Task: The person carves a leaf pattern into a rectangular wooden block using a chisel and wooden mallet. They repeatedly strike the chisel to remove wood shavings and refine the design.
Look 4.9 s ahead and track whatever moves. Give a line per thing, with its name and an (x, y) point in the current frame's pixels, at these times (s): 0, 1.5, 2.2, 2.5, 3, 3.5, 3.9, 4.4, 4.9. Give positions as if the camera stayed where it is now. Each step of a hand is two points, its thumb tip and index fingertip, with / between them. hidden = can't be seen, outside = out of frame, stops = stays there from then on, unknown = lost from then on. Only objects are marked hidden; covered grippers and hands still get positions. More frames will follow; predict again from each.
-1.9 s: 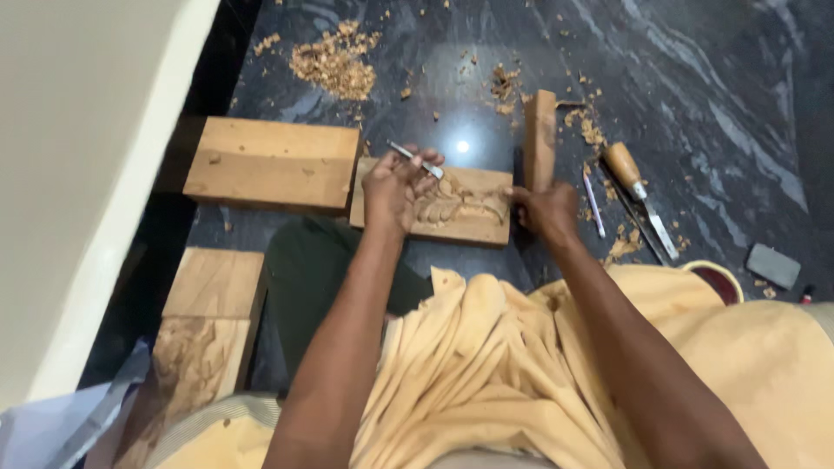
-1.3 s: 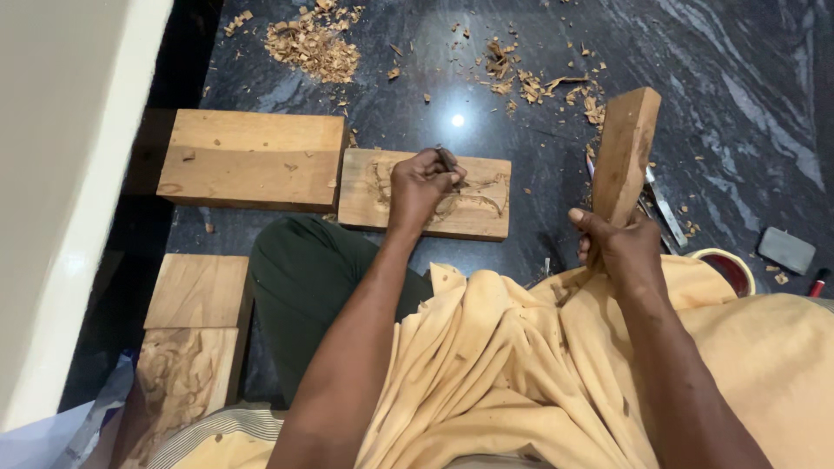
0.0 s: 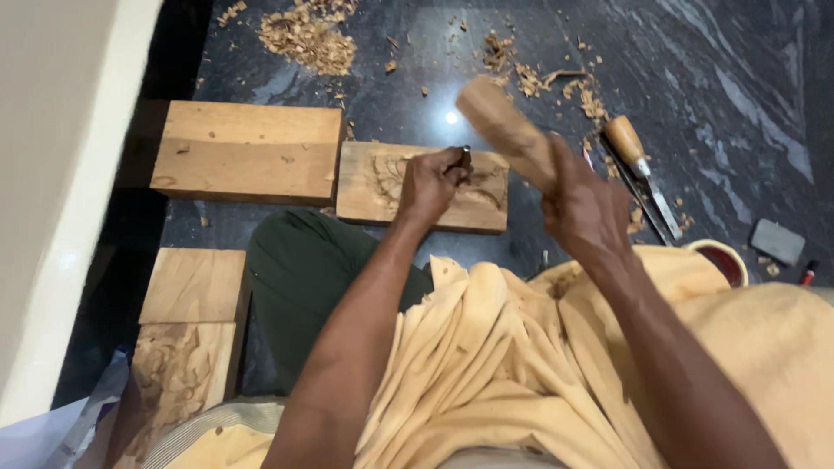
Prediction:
wooden mallet stick: (511, 137) (593, 129) (612, 81) (629, 70) (582, 132) (616, 80) (493, 130) (590, 124) (583, 117)
small metal chisel: (465, 158) (430, 132) (463, 133) (475, 139) (434, 128) (456, 135) (463, 149) (434, 132) (436, 129)
left hand: (460, 167)/(465, 159) (440, 131)/(440, 130) (471, 144)/(474, 139) (473, 148)/(478, 130) (440, 133)/(442, 127) (458, 146)/(464, 140) (462, 152)/(470, 139) (441, 136)/(441, 129) (440, 131)/(444, 127)
right hand: (550, 195)/(555, 140) (563, 198)/(600, 151) (572, 163)/(620, 99) (580, 142)/(639, 80) (564, 195)/(601, 143) (577, 161)/(627, 95) (551, 175)/(550, 111) (566, 192)/(603, 140) (564, 186)/(605, 125)

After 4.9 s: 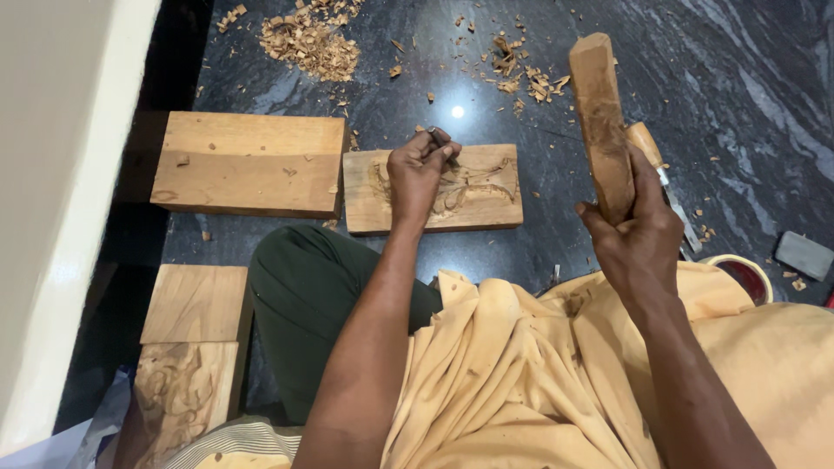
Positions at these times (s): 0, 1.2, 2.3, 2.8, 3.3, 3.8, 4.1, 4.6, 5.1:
wooden mallet stick: (603, 135) (497, 135) (557, 206) (564, 219) (584, 189) (558, 153) (548, 161) (527, 182) (588, 168)
small metal chisel: (443, 143) (466, 156) (416, 141) (464, 165) (475, 174) (478, 178) (483, 179) (481, 185) (475, 183)
left hand: (448, 145)/(452, 141) (463, 161)/(472, 144) (424, 134)/(416, 135) (470, 171)/(472, 173) (474, 187)/(477, 186) (475, 188)/(476, 189) (475, 188)/(475, 190) (467, 192)/(475, 193) (474, 191)/(479, 190)
right hand: (581, 208)/(628, 145) (545, 189)/(544, 129) (535, 265)/(548, 245) (547, 271)/(554, 246) (561, 255)/(580, 233) (543, 224)/(570, 157) (553, 236)/(560, 176) (535, 247)/(552, 193) (573, 236)/(603, 183)

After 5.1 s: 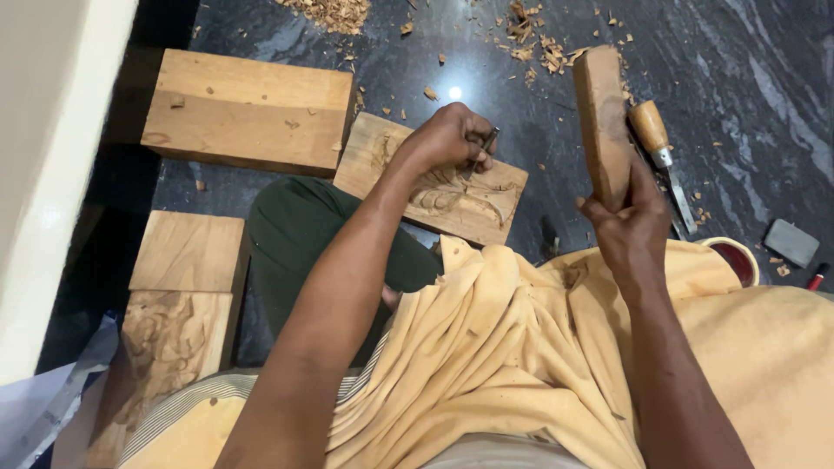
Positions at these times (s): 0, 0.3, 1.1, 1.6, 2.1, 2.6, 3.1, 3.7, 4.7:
wooden mallet stick: (603, 134) (565, 127) (597, 139) (611, 148) (634, 159) (636, 166) (639, 160) (631, 162) (550, 174)
small metal chisel: (486, 146) (488, 150) (433, 113) (475, 141) (474, 158) (472, 173) (524, 166) (533, 164) (511, 156)
left hand: (484, 155)/(489, 154) (481, 162)/(491, 162) (438, 110)/(446, 106) (485, 133)/(491, 134) (507, 182)/(525, 158) (513, 180)/(523, 172) (512, 168)/(521, 163) (523, 173)/(525, 172) (504, 170)/(511, 159)
right hand: (581, 203)/(616, 151) (562, 199)/(581, 142) (575, 200)/(611, 147) (586, 218)/(626, 160) (599, 223)/(637, 177) (597, 224)/(622, 201) (595, 223)/(616, 213) (583, 225)/(606, 213) (553, 235)/(585, 179)

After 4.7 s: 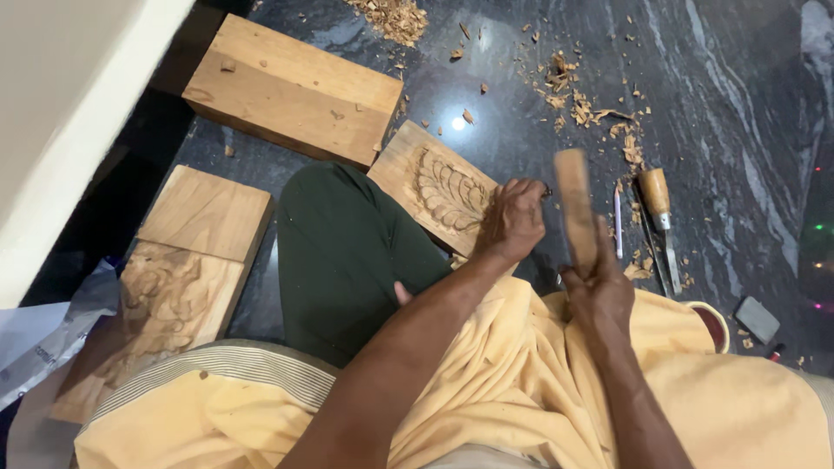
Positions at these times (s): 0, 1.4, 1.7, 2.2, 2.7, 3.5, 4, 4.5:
wooden mallet stick: (577, 215) (641, 214) (663, 199) (631, 195) (658, 201) (649, 184) (618, 195) (686, 208)
right hand: (569, 272)/(609, 226) (593, 259)/(619, 235) (593, 249)/(617, 227) (575, 239)/(605, 214) (604, 247)/(639, 219) (586, 238)/(618, 210) (578, 247)/(611, 213) (621, 253)/(662, 226)

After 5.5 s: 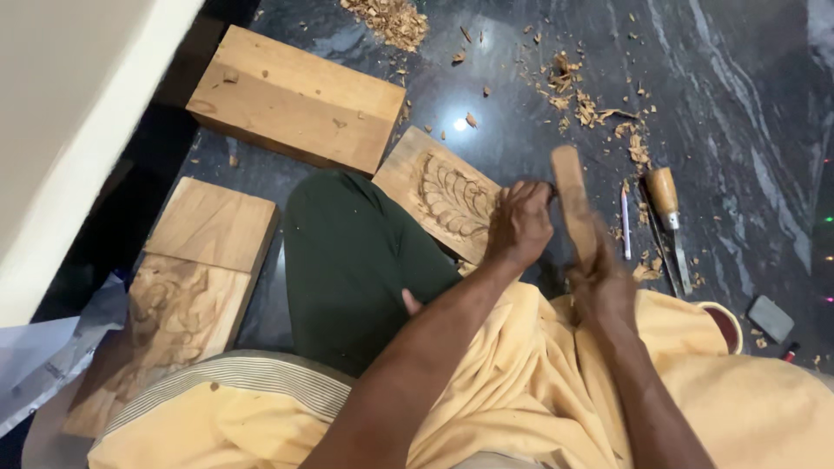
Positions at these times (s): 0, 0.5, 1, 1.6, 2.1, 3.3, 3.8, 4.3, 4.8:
wooden mallet stick: (576, 211) (646, 194) (722, 205) (694, 207) (720, 206) (578, 212) (695, 216) (752, 198) (580, 197)
small metal chisel: (551, 191) (548, 185) (558, 199) (566, 208) (561, 199) (545, 192) (578, 204) (560, 187) (552, 179)
left hand: (543, 193)/(549, 188) (545, 202)/(551, 191) (546, 200)/(554, 197) (548, 210)/(556, 210) (549, 203)/(557, 198) (536, 203)/(542, 197) (558, 212)/(567, 209) (551, 190)/(553, 191) (542, 189)/(550, 184)
right hand: (583, 257)/(613, 214) (596, 255)/(638, 223) (644, 253)/(690, 232) (620, 260)/(686, 225) (639, 258)/(704, 227) (561, 274)/(602, 224) (630, 266)/(683, 240) (665, 251)/(720, 229) (578, 266)/(607, 220)

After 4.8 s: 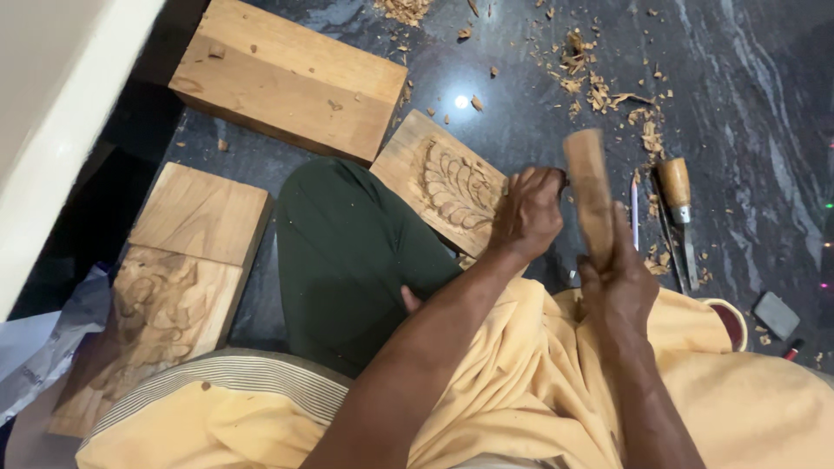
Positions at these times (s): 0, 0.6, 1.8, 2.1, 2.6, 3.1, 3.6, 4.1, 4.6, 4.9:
wooden mallet stick: (592, 199) (601, 196) (600, 188) (601, 185) (591, 191) (597, 185) (689, 200) (704, 179) (588, 183) (597, 176)
small metal chisel: (563, 180) (554, 173) (568, 171) (568, 167) (561, 171) (555, 162) (578, 170) (567, 165) (562, 170) (564, 163)
left hand: (552, 191)/(561, 185) (549, 182)/(556, 179) (558, 179)/(566, 174) (560, 178)/(566, 177) (558, 176)/(563, 174) (551, 174)/(557, 168) (571, 185)/(575, 179) (558, 171)/(567, 166) stops
right hand: (586, 271)/(619, 224) (589, 254)/(624, 213) (601, 238)/(637, 205) (600, 240)/(625, 212) (602, 242)/(631, 200) (598, 239)/(619, 199) (627, 245)/(654, 228) (637, 232)/(668, 215) (598, 236)/(626, 191) (598, 229)/(615, 205)

